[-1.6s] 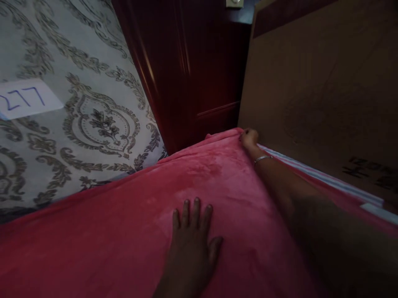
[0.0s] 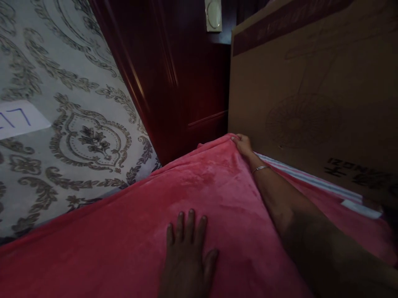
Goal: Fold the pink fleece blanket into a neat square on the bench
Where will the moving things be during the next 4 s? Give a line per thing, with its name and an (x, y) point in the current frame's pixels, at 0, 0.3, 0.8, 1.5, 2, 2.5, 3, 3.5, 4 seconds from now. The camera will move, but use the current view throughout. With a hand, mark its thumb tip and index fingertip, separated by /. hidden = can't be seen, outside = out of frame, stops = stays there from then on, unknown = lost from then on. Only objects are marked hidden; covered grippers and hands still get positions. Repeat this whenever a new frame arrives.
pink fleece blanket: (140, 240) (141, 239) (140, 248) (139, 251) (143, 250) (139, 248) (152, 236) (151, 238) (150, 239)
left hand: (208, 247)/(205, 218) (209, 247)/(204, 218) (211, 248)/(199, 217) (212, 248)/(201, 218) (211, 247)/(200, 216) (210, 243)/(199, 214) (209, 237)/(197, 210) (210, 238)/(198, 209) (215, 243)/(203, 210)
right hand: (232, 137)/(232, 140) (231, 139)/(231, 141) (233, 145)/(233, 143) (236, 150)/(242, 150) (237, 151)/(241, 152) (251, 155)/(254, 156) (298, 175)/(301, 176) (338, 185)/(337, 185) (327, 188)/(332, 189)

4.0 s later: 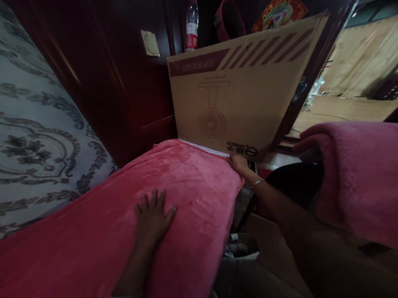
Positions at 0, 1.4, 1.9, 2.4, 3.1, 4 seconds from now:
pink fleece blanket: (118, 236) (128, 267) (124, 293) outside outside outside
left hand: (172, 207)/(162, 192) (180, 217)/(165, 199) outside unknown
right hand: (227, 160)/(230, 160) (181, 191)/(176, 181) unknown

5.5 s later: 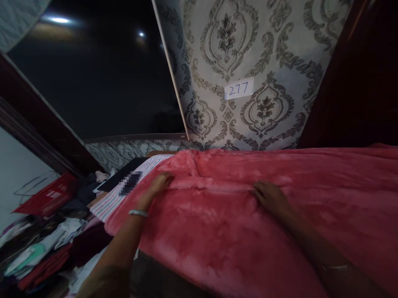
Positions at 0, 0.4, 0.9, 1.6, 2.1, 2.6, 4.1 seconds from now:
pink fleece blanket: (267, 215) (268, 217) (264, 218) (262, 216) (259, 210) (267, 209) (271, 210)
left hand: (171, 178)/(175, 179) (169, 178)/(171, 180) (164, 170)/(165, 169) (235, 190)/(235, 179) (230, 180)/(227, 185) stops
right hand: (253, 188)/(250, 192) (252, 189)/(251, 194) (252, 188)/(252, 194) (249, 183)/(250, 188) (289, 170)/(285, 173) (343, 194)/(336, 186) (346, 191)/(334, 189)

